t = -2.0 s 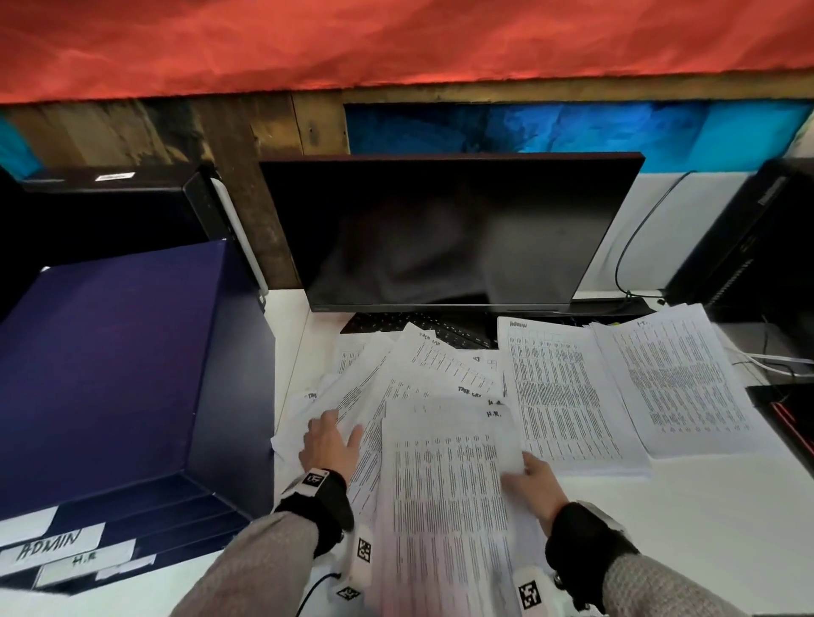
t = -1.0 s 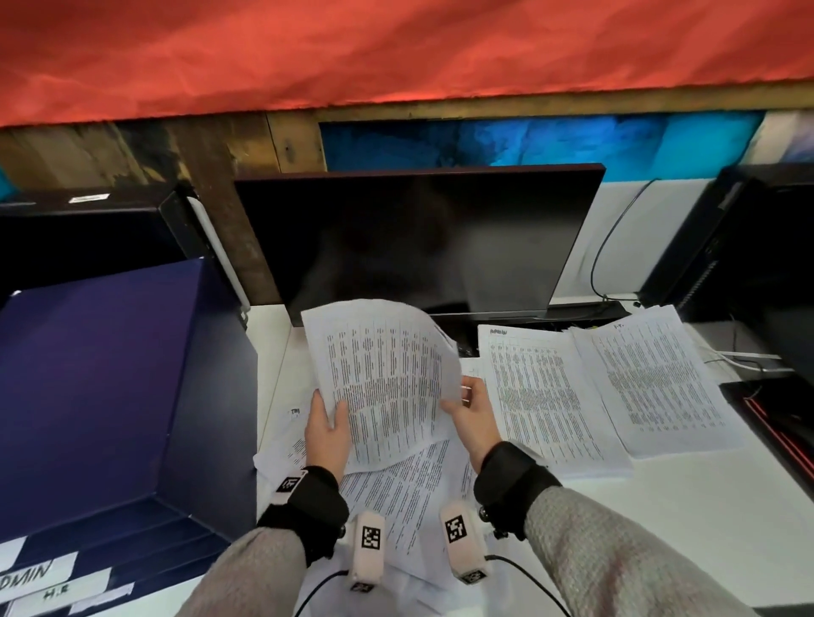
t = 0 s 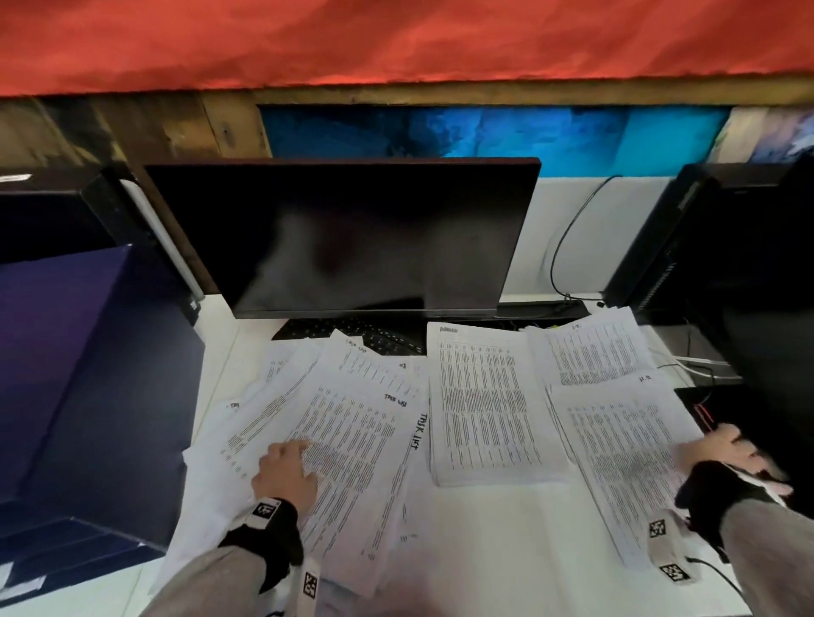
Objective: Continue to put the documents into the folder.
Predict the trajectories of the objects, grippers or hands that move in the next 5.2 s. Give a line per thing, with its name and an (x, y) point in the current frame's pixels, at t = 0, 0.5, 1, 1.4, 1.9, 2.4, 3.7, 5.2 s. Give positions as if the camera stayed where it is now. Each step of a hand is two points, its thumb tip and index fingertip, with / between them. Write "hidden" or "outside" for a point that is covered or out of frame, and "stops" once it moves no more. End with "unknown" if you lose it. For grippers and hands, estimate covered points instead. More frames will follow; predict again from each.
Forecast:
sheaf of printed papers marked Task List: (352, 464) (352, 464) (325, 465) (318, 478) (315, 514) (321, 504) (335, 518) (278, 508)
left hand: (314, 468)/(305, 443) (298, 479)/(257, 458) (276, 464)/(267, 455) (258, 496)/(262, 492) (264, 475)/(240, 433) (244, 453)/(254, 444) (263, 467)/(263, 470) (212, 492)/(209, 455)
right hand: (680, 454)/(727, 439) (407, 476)/(407, 462) (396, 481)/(401, 468) (376, 484)/(382, 482) (395, 511)/(386, 510) (394, 489)/(387, 482) (422, 484)/(413, 478) (384, 375)/(390, 355)

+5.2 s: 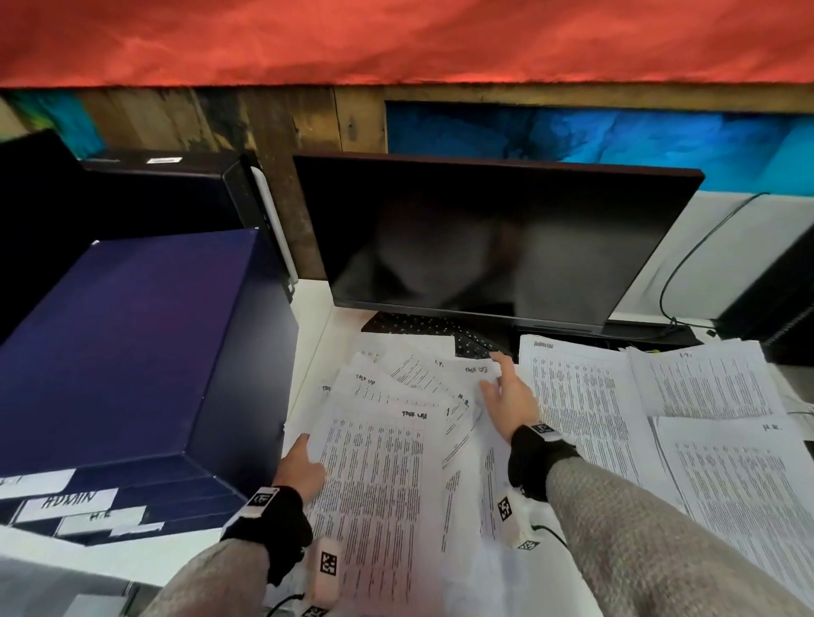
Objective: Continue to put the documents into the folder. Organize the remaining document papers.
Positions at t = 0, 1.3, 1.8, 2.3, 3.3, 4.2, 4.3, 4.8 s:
sheaf of printed papers marked Task List: (373, 496) (417, 497) (405, 514) (409, 520) (411, 518) (397, 506) (396, 486) (400, 365)
left hand: (310, 469)/(306, 433) (359, 415)/(372, 444) (357, 433)/(352, 456) (358, 437)/(359, 449) (344, 444)/(346, 445) (354, 431)/(356, 403) (356, 409)/(360, 383) (360, 359)/(334, 336)
right hand: (484, 381)/(489, 361) (491, 400)/(489, 406) (456, 442)/(477, 433) (479, 450)/(489, 467) (490, 451)/(491, 460) (456, 455)/(494, 420) (457, 436)/(480, 409) (455, 371)/(466, 353)

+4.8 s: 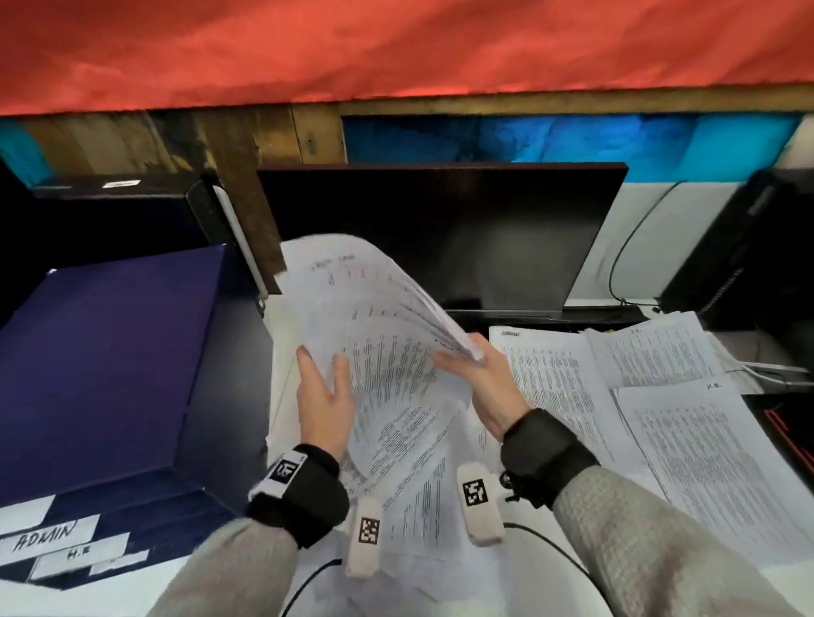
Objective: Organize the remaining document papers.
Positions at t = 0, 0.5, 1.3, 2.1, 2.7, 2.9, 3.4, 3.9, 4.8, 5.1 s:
sheaf of printed papers marked Task List: (379, 356) (372, 356) (354, 358) (418, 375) (589, 507) (587, 490) stops
thick sheaf of printed papers marked H.R.: (401, 458) (401, 458) (401, 458) (401, 458) (401, 458) (401, 458) (387, 439) (379, 448) (388, 466) (380, 468)
left hand: (340, 358)/(312, 339) (324, 360)/(308, 341) (326, 383)/(310, 373) (357, 406)/(349, 402) (345, 457)/(297, 416) (350, 467)/(295, 411) (324, 442)/(315, 451) (300, 456)/(298, 481) (345, 479)/(331, 461) (325, 474)/(320, 473)
right hand: (431, 359)/(439, 343) (439, 353)/(441, 328) (429, 371)/(431, 350) (492, 385)/(484, 370) (631, 481)/(668, 466) (516, 445)/(518, 430) (437, 451)/(452, 453) (456, 458)/(462, 462) (456, 464)/(483, 465) (474, 455)/(489, 461)

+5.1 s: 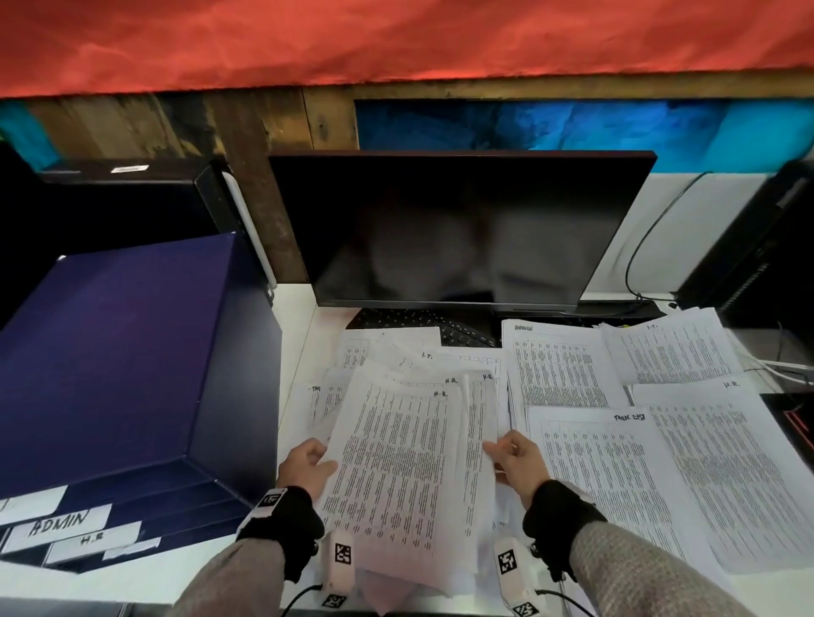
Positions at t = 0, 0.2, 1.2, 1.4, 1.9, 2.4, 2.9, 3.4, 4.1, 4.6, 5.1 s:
thick sheaf of printed papers marked H.R.: (394, 464) (389, 474) (418, 477) (421, 475) (409, 468) (397, 485) (413, 483) (440, 334) (416, 356) (416, 363) (431, 367)
left hand: (334, 465)/(330, 465) (321, 478)/(330, 464) (329, 442)/(314, 414) (332, 446)/(318, 419) (323, 476)/(334, 473) (335, 488)/(341, 452) (358, 482)/(366, 452) (369, 351)/(346, 329) (373, 325)/(344, 314) (382, 347)/(362, 338) (391, 364)/(381, 350)
right hand: (485, 450)/(500, 456) (497, 469)/(488, 458) (465, 490)/(462, 466) (479, 492)/(469, 469) (463, 465)/(460, 455) (456, 472)/(445, 449) (464, 467)/(465, 454) (472, 352)/(472, 326) (464, 338)/(470, 323) (464, 326)/(480, 284) (497, 329)/(479, 313)

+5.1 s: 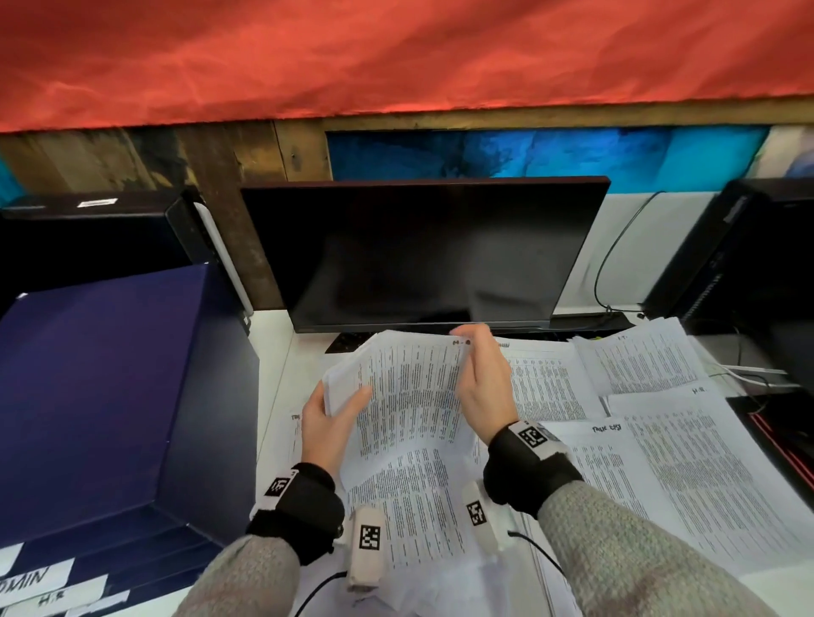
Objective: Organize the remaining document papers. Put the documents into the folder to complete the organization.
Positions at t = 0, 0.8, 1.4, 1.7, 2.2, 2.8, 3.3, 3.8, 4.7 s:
sheaf of printed papers marked Task List: (598, 483) (598, 483) (598, 483) (646, 507) (644, 511) (590, 504) stops
thick sheaf of printed papers marked H.R.: (404, 394) (408, 388) (645, 424) (727, 464) (729, 467) (699, 465) (696, 475) stops
sheaf of printed papers marked Admin: (410, 506) (410, 506) (410, 506) (410, 506) (410, 506) (410, 506) (413, 487) (388, 484) (406, 521)
left hand: (369, 390)/(359, 376) (375, 426)/(355, 417) (529, 469)/(520, 451) (541, 477)/(528, 415) (504, 446)/(536, 431) (465, 444)/(469, 421) (351, 475)/(326, 470) (330, 469)/(331, 454) (358, 485)/(357, 461)
right hand: (471, 350)/(453, 335) (450, 401)/(455, 382) (733, 490)/(721, 473) outside (811, 510)/(811, 501) (717, 467)/(742, 441) (470, 482)/(473, 464) (465, 482)/(466, 466) (464, 490)/(463, 480)

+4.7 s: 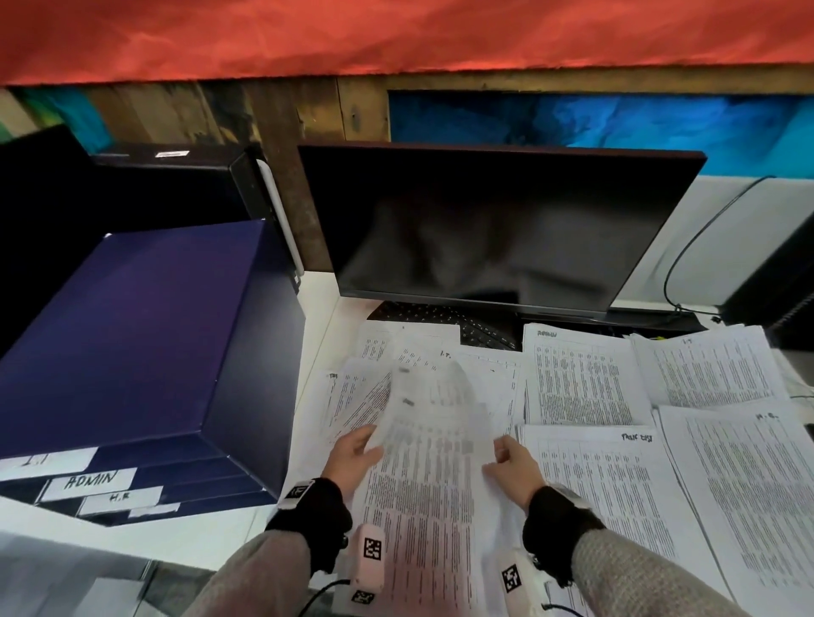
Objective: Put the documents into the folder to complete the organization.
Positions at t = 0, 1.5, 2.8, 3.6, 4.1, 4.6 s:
sheaf of printed papers marked Task List: (610, 511) (610, 511) (610, 511) (610, 511) (607, 529) (630, 535)
sheaf of printed papers marked Admin: (426, 490) (424, 508) (436, 373) (407, 352) (429, 362) (475, 343)
left hand: (384, 449)/(386, 426) (347, 449)/(339, 428) (383, 376)/(368, 355) (372, 381)/(357, 365) (370, 363)/(365, 347) (421, 358)/(417, 335)
right hand: (488, 471)/(489, 461) (486, 474)/(474, 465) (480, 361)/(479, 349) (468, 359)/(471, 348) (568, 456)/(557, 416) (625, 443)/(611, 441)

